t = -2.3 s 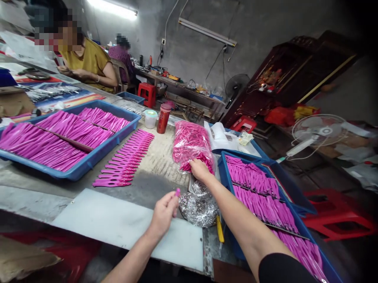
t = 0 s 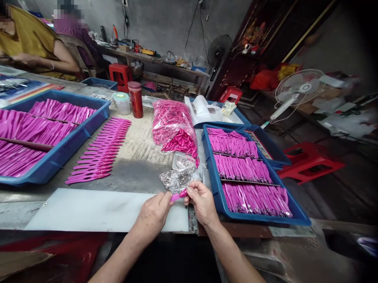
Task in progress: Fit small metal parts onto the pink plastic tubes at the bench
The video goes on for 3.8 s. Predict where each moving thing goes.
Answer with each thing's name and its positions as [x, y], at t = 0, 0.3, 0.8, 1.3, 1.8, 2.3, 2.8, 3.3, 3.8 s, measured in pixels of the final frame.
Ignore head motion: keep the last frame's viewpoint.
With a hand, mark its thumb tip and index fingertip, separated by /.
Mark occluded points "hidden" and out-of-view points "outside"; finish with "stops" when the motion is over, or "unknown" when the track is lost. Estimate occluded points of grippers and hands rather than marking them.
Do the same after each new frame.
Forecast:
long pink plastic handle: [175, 197] [173, 199] [173, 205] stops
short dark pink plastic piece: [183, 193] [183, 196] [183, 202] [180, 207] [180, 206] [181, 206] [183, 203] stops
left hand: [172, 202]/[172, 203] [171, 203]/[171, 204] [170, 209]/[172, 208] [169, 209]/[170, 211] stops
right hand: [187, 187]/[189, 189] [188, 190]/[189, 191] [188, 201]/[188, 198] [186, 206]/[186, 204] [186, 207]/[185, 204] [187, 205]/[187, 203] [189, 203]/[189, 201] stops

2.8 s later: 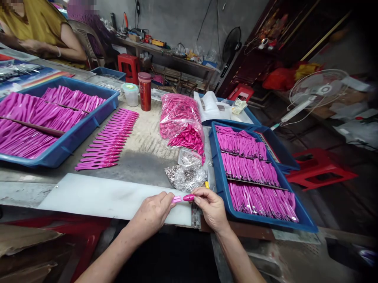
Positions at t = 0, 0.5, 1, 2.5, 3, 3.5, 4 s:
left hand: [173, 203]/[172, 205] [177, 205]/[176, 207] [176, 204]/[175, 205] [176, 205]/[175, 207] [177, 206]/[175, 208] [178, 210]/[176, 211] [174, 210]/[180, 205]
right hand: [194, 198]/[194, 196] [194, 198]/[193, 197] [196, 198]/[195, 196] [195, 200]/[195, 199] [196, 201]/[196, 200] [194, 203]/[193, 202] [188, 206]/[185, 202]

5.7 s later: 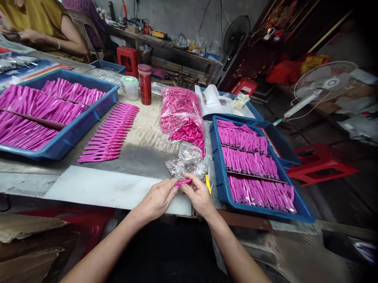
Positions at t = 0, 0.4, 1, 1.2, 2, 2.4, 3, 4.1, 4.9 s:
long pink plastic handle: [178, 184] [176, 176] [174, 177] [175, 177] [174, 179] [179, 174] [179, 183] [179, 190] [179, 192]
short dark pink plastic piece: [184, 182] [184, 166] [183, 162] [182, 163] [184, 165] [186, 170] [184, 181] [184, 189] [183, 191]
left hand: [178, 189]/[181, 188] [182, 178]/[181, 182] [181, 174]/[181, 179] [180, 174]/[181, 178] [186, 174]/[184, 175] [180, 176]/[183, 178] [177, 185]/[177, 183] [177, 192]/[175, 192] [178, 194]/[175, 194]
right hand: [182, 186]/[182, 176] [180, 171]/[180, 166] [178, 167]/[177, 163] [178, 168]/[177, 164] [182, 165]/[183, 159] [184, 169]/[185, 168] [187, 180]/[184, 180] [183, 192]/[178, 188] [181, 194]/[176, 191]

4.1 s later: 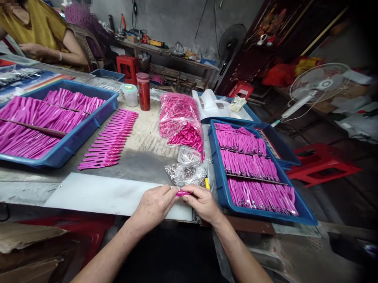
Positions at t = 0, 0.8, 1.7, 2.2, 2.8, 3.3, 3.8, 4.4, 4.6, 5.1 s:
long pink plastic handle: [179, 194] [178, 196] [173, 190] [173, 190] [172, 191] [173, 190] [173, 190] [174, 192] stops
short dark pink plastic piece: [184, 193] [183, 195] [179, 189] [178, 189] [178, 190] [178, 189] [179, 189] [178, 192] stops
left hand: [177, 197]/[175, 197] [178, 199]/[175, 199] [173, 193]/[171, 193] [172, 191]/[170, 192] [171, 192]/[170, 192] [172, 192]/[170, 192] stops
right hand: [183, 196]/[177, 192] [181, 199]/[176, 196] [190, 186]/[187, 181] [188, 172]/[187, 176] [191, 172]/[190, 178] [189, 195]/[189, 202] [190, 198]/[189, 203] [180, 190]/[182, 197] [179, 190]/[180, 196] [180, 189]/[179, 195]

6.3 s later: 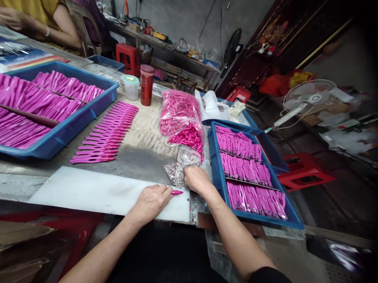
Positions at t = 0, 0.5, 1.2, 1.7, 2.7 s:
right hand: [189, 175]/[186, 176] [190, 174]/[189, 179] [180, 192]/[178, 198] [179, 193]/[178, 200] [176, 193]/[178, 200]

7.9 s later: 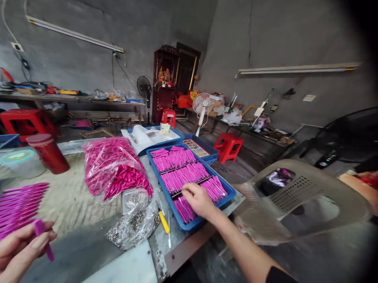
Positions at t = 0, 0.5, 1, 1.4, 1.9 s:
long pink plastic handle: hidden hidden [96, 262] [136, 253] [133, 263]
thin pink plastic strip: hidden hidden hidden [147, 238] [139, 257]
right hand: [185, 191]/[181, 194] [192, 175]/[193, 175] [186, 179]/[187, 183] [147, 245]/[156, 244] [134, 266]/[145, 263]

